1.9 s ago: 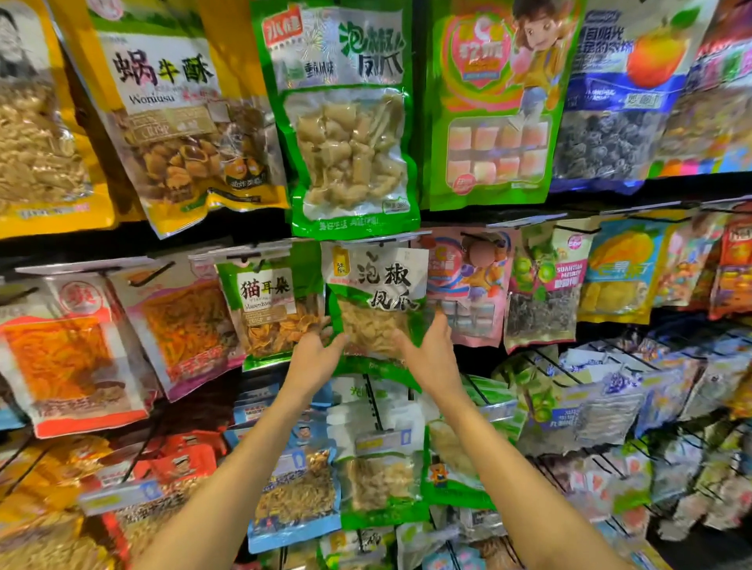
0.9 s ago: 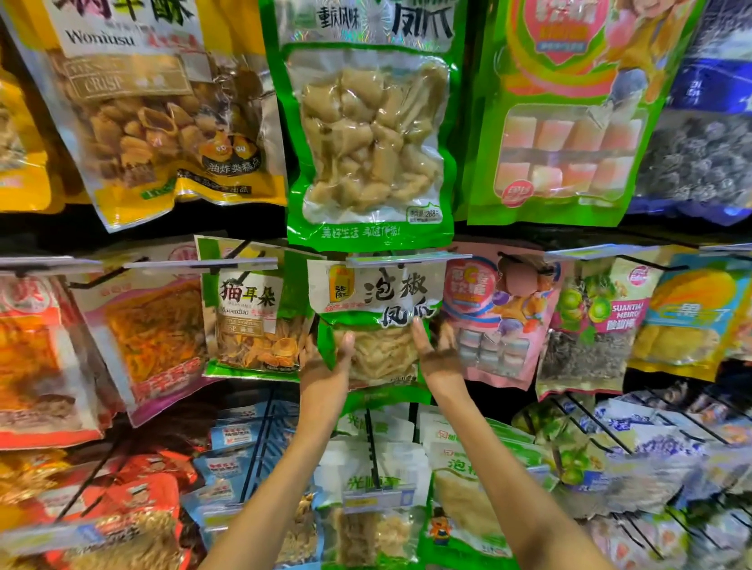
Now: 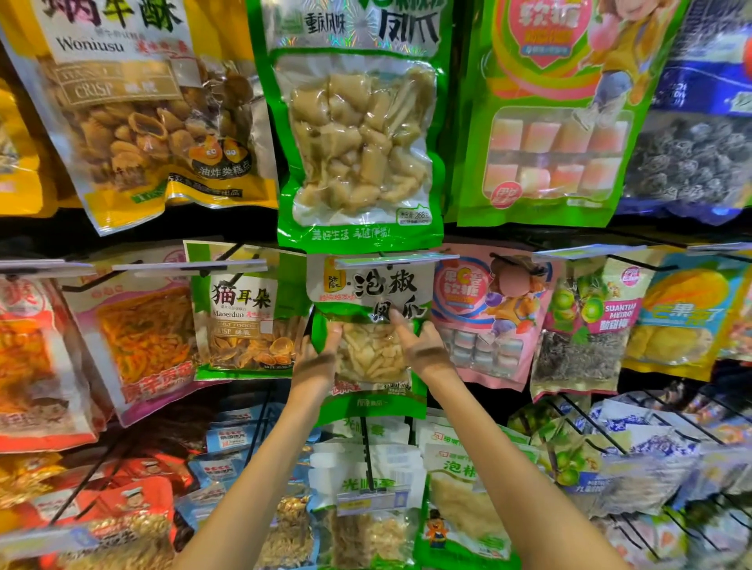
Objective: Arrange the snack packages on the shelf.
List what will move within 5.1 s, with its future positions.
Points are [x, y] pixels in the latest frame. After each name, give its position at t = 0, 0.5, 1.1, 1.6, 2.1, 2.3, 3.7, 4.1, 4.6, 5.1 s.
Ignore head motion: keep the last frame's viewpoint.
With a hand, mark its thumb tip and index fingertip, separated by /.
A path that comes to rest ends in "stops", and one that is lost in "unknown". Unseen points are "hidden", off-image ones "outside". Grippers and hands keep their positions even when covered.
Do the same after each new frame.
pink soft candy packet: [490, 315] [490, 315] [490, 315] [490, 315] [487, 313] [483, 311] [477, 314] [474, 315] [476, 307] [476, 307]
left hand: [337, 325]/[309, 331] [337, 374]/[323, 376] [397, 419]/[373, 395] [487, 386]/[452, 359] [468, 345]/[435, 332] [477, 337]/[424, 329] [446, 339]/[440, 345] [451, 359]/[428, 338] [471, 400]/[450, 382] [531, 446]/[494, 414]
right hand: [391, 310]/[407, 330] [413, 355]/[424, 342] [518, 399]/[519, 369] [565, 387]/[565, 362] [530, 348]/[533, 342] [519, 341]/[526, 327] [505, 308]/[515, 335] [513, 367]/[516, 370] [522, 406]/[513, 385] [619, 437]/[597, 410]

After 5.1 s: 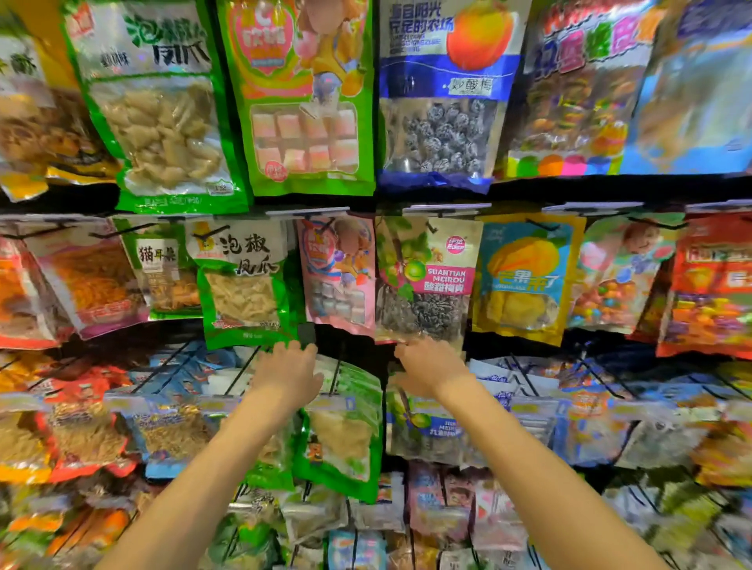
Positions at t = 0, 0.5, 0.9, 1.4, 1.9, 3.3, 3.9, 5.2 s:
left hand: [321, 370]/[309, 347] [404, 371]/[389, 345] [397, 313]/[378, 311] [396, 294]/[378, 281] [406, 287]/[390, 292] [407, 315]/[391, 298] [445, 362]/[422, 341] [508, 283]/[464, 265]
right hand: [398, 371]/[400, 352] [503, 371]/[503, 351] [479, 328]/[491, 308] [453, 284]/[479, 273] [448, 280]/[456, 273] [452, 317]/[460, 306] [543, 356]/[545, 334] [551, 283]/[558, 279]

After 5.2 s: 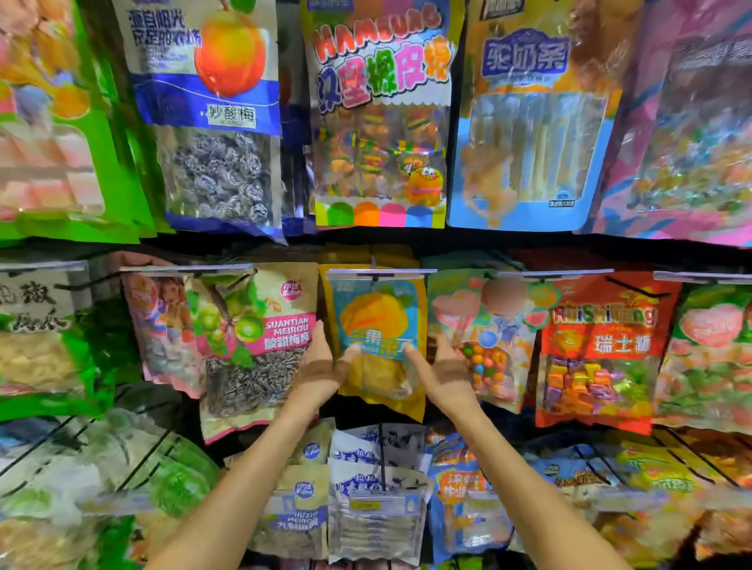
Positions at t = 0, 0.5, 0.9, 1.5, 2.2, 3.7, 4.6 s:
yellow and blue dried mango packet: [377, 338] [373, 336] [372, 335] [371, 334] [371, 325] stops
pastel packet of colorful candy balls: [488, 337] [488, 337] [488, 337] [488, 337] [488, 337] [478, 335] [471, 335]
left hand: [359, 342]/[319, 318] [347, 344]/[329, 354] [344, 333]/[326, 345] [344, 345]/[330, 338] [339, 403]/[326, 393] [458, 353]/[423, 325] [450, 340]/[436, 340]
right hand: [401, 345]/[423, 336] [397, 340]/[404, 343] [394, 328]/[414, 329] [398, 348]/[410, 365] [442, 409]/[459, 410] [526, 344]/[533, 328] [495, 339]/[513, 326]

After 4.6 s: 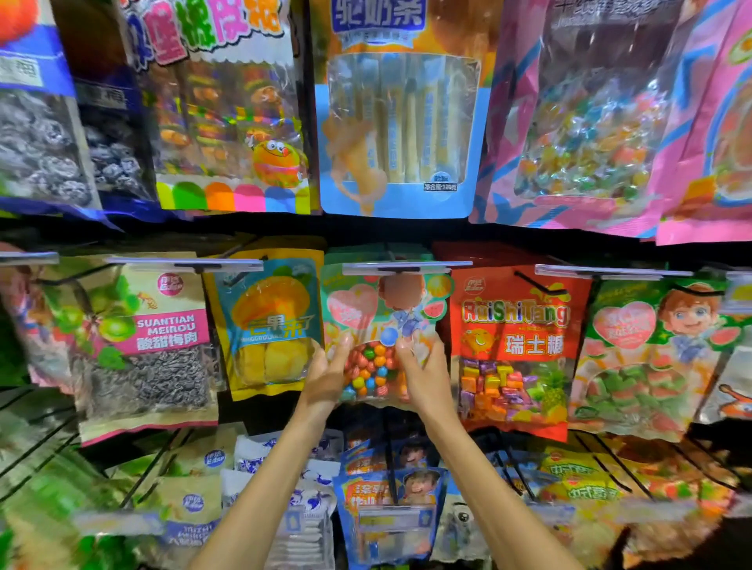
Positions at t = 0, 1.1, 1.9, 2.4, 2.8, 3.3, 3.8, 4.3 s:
red RuiShiTang candy packet: [513, 349] [513, 349] [513, 349] [513, 349] [513, 348] [510, 346] [504, 345] [499, 344]
left hand: [353, 340]/[346, 339] [348, 359]/[335, 340] [363, 400]/[349, 375] [451, 388]/[435, 358] [472, 368]/[440, 334] [475, 348]/[422, 328] [479, 357]/[476, 360] [477, 346]/[461, 342]
right hand: [399, 339]/[428, 324] [410, 353]/[434, 341] [439, 414]/[453, 381] [526, 409]/[537, 381] [557, 368]/[578, 362] [547, 338]/[558, 338] [539, 339]/[549, 342] [532, 334]/[544, 345]

